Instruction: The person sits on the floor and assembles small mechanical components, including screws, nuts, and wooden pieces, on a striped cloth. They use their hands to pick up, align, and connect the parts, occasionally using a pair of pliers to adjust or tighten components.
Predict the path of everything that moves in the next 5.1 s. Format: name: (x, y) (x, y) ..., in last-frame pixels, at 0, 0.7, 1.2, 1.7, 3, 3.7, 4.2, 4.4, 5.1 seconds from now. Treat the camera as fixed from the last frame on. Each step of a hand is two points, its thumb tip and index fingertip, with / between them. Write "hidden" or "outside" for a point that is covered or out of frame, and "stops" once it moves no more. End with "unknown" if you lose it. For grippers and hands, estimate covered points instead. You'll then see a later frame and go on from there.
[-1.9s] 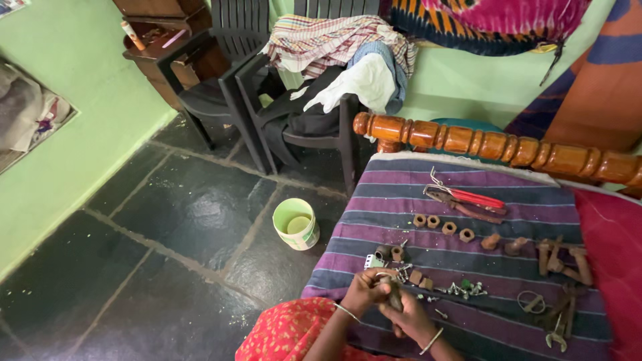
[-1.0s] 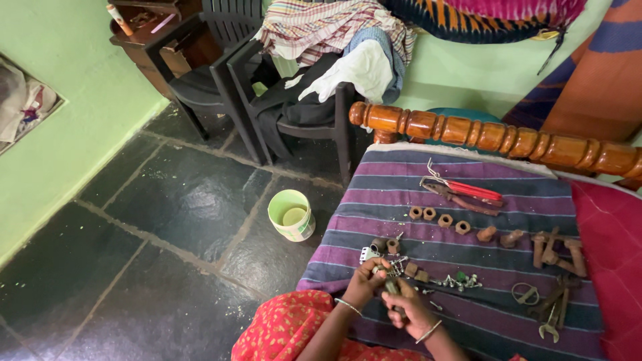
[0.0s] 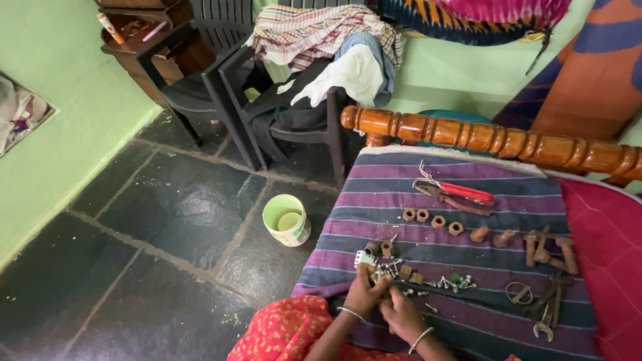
thick cylindrical metal tool: (384, 289) (386, 284) (411, 265) (439, 202) (453, 210) stops
silver open-ended spanner: (546, 314) (546, 314) (546, 314) (546, 314) (546, 314) (548, 304) (517, 317) (479, 317) (463, 313)
long dark rusty spanner: (557, 303) (557, 303) (557, 303) (557, 303) (557, 303) (562, 294) (536, 299) (486, 295) (468, 293)
small rusty spanner: (539, 303) (539, 303) (539, 303) (539, 303) (539, 303) (544, 304) (520, 305) (477, 304) (404, 301)
metal ring clamp: (519, 293) (519, 293) (519, 293) (519, 293) (519, 293) (519, 293) (515, 295) (472, 286) (453, 283)
left hand: (386, 278)/(371, 270) (378, 271)/(379, 268) (392, 284)/(393, 278) (407, 304)/(405, 300) (410, 301)/(407, 299) (411, 310)/(409, 303) (406, 311)/(408, 299) (403, 312)/(405, 300) (406, 310)/(407, 306)
right hand: (383, 303)/(383, 290) (382, 299)/(384, 281) (409, 277)/(408, 268) (453, 209)/(450, 199) (586, 289)/(582, 285) (540, 314)/(555, 316) (506, 324)/(515, 325) (467, 327)/(476, 325) (401, 322)/(398, 319)

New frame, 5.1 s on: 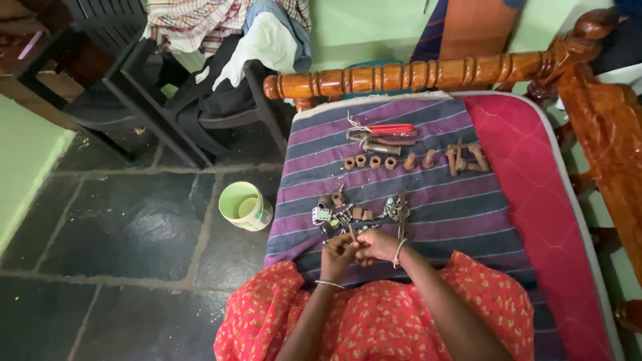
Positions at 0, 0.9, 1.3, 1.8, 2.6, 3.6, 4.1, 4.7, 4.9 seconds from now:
silver open-ended spanner: (401, 223) (401, 223) (401, 223) (401, 223) (401, 223) (401, 223) (399, 246) (351, 264) (331, 250)
small rusty spanner: (353, 236) (343, 242) (345, 237) (344, 236) (343, 233) (378, 145) stops
left hand: (357, 243)/(357, 239) (327, 230)/(337, 236) (341, 233)/(343, 235) (341, 233)/(343, 235) (346, 239)/(349, 239) (352, 241)/(352, 240) (353, 247)/(352, 242) (343, 243)/(337, 241) (319, 236)/(317, 237)
right hand: (357, 254)/(354, 254) (347, 252)/(349, 244) (348, 244)/(345, 240) (348, 243)/(348, 240) (357, 236)/(355, 232) (408, 194)/(410, 191) (398, 232)/(404, 228) (341, 249)/(339, 245) (343, 249)/(345, 252)

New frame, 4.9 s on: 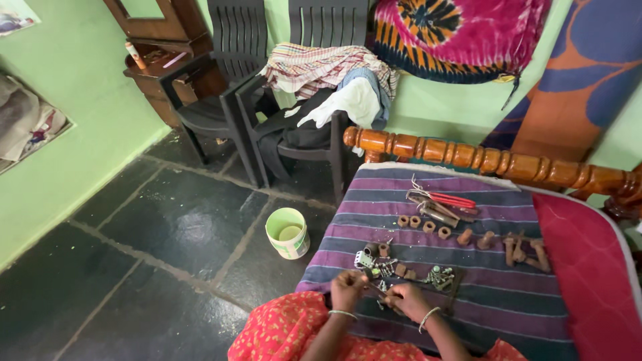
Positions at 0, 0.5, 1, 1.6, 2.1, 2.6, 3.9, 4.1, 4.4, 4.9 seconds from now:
silver open-ended spanner: (378, 291) (374, 277) (377, 288) (376, 278) (373, 275) (377, 290) (390, 273) (411, 263) (441, 232) (458, 216)
left hand: (365, 276)/(363, 276) (380, 280)/(376, 281) (362, 269)/(362, 274) (386, 287)/(384, 288) (380, 279)/(378, 281) (369, 273)/(369, 277) (397, 300)/(400, 300) (400, 307)/(402, 306) (401, 304)/(403, 305) (400, 298)/(401, 302)
right hand: (384, 298)/(386, 302) (385, 297)/(384, 297) (387, 304)/(384, 303) (391, 301)/(389, 295) (386, 297)/(387, 299) (386, 301)/(387, 304) (405, 290)/(405, 288) (424, 276)/(423, 276) (457, 241)/(456, 241) (469, 215)/(470, 221)

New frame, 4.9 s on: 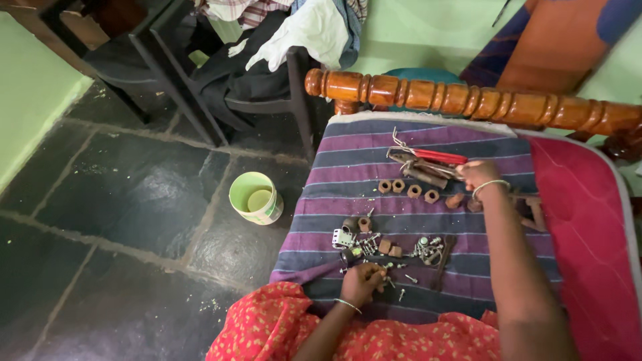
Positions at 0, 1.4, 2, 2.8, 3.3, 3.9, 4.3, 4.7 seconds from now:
silver open-ended spanner: (444, 169) (441, 159) (434, 156) (436, 160) (433, 161) (444, 168) stops
long dark rusty spanner: (442, 263) (442, 263) (442, 263) (442, 263) (442, 263) (449, 256) (400, 272) (359, 290)
left hand: (382, 272)/(384, 275) (382, 272)/(384, 276) (381, 265)/(385, 271) (379, 265)/(383, 270) (380, 263)/(383, 268) (383, 274)/(386, 277) (374, 273)/(378, 271) (346, 257)/(353, 259)
right hand: (457, 166)/(457, 172) (455, 197)/(454, 196) (453, 167)/(451, 163) (454, 171)/(452, 166) (453, 177)/(448, 173) (439, 265)/(453, 245) (407, 272)/(408, 267) (373, 293)/(367, 283)

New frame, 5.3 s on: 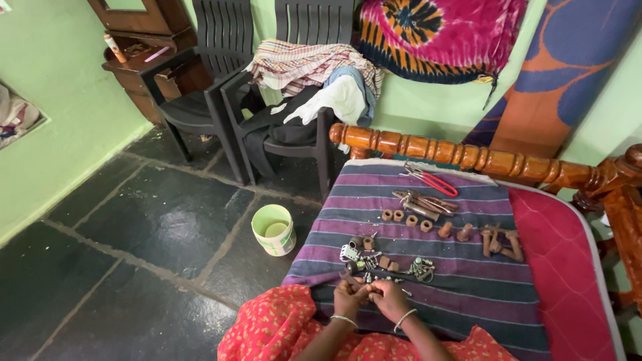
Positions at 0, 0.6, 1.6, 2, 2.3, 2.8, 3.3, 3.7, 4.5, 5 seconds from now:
left hand: (368, 284)/(360, 279) (346, 269)/(350, 270) (345, 271)/(345, 277) (364, 284)/(364, 288) (341, 268)/(344, 276) (366, 284)/(365, 288) (338, 266)/(342, 274) (364, 281)/(363, 286) (361, 279)/(363, 286) (346, 269)/(357, 279)

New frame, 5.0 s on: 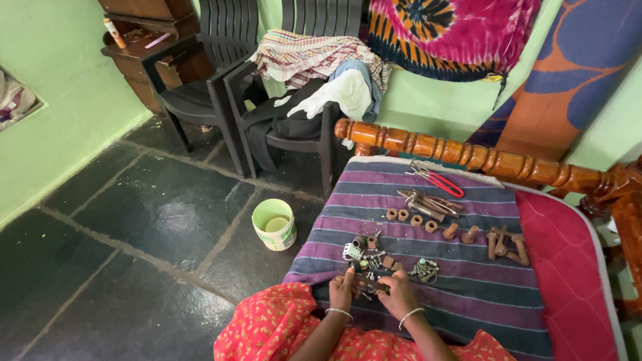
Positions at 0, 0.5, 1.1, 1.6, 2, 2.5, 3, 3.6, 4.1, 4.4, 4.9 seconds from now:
long dark rusty spanner: (370, 284) (372, 284) (372, 285) (372, 283) (410, 251) (440, 206) (434, 203) (442, 204) stops
left hand: (351, 267)/(361, 278) (356, 272)/(356, 277) (360, 276)/(358, 275) (362, 280)/(361, 274) (366, 286)/(365, 278) (371, 290)/(374, 292) (372, 289)/(374, 292) (374, 292)/(374, 291) (371, 295)/(370, 292) (373, 294)/(373, 291) (378, 294)/(377, 293)
right hand: (380, 292)/(379, 280) (385, 292)/(385, 284) (383, 294)/(385, 288) (388, 285)/(388, 285) (428, 262)/(427, 261) (454, 216)/(455, 216) (462, 210)/(461, 211) (458, 285)/(458, 283) (389, 298)/(391, 291) (436, 271)/(435, 265) (422, 288)/(433, 264)

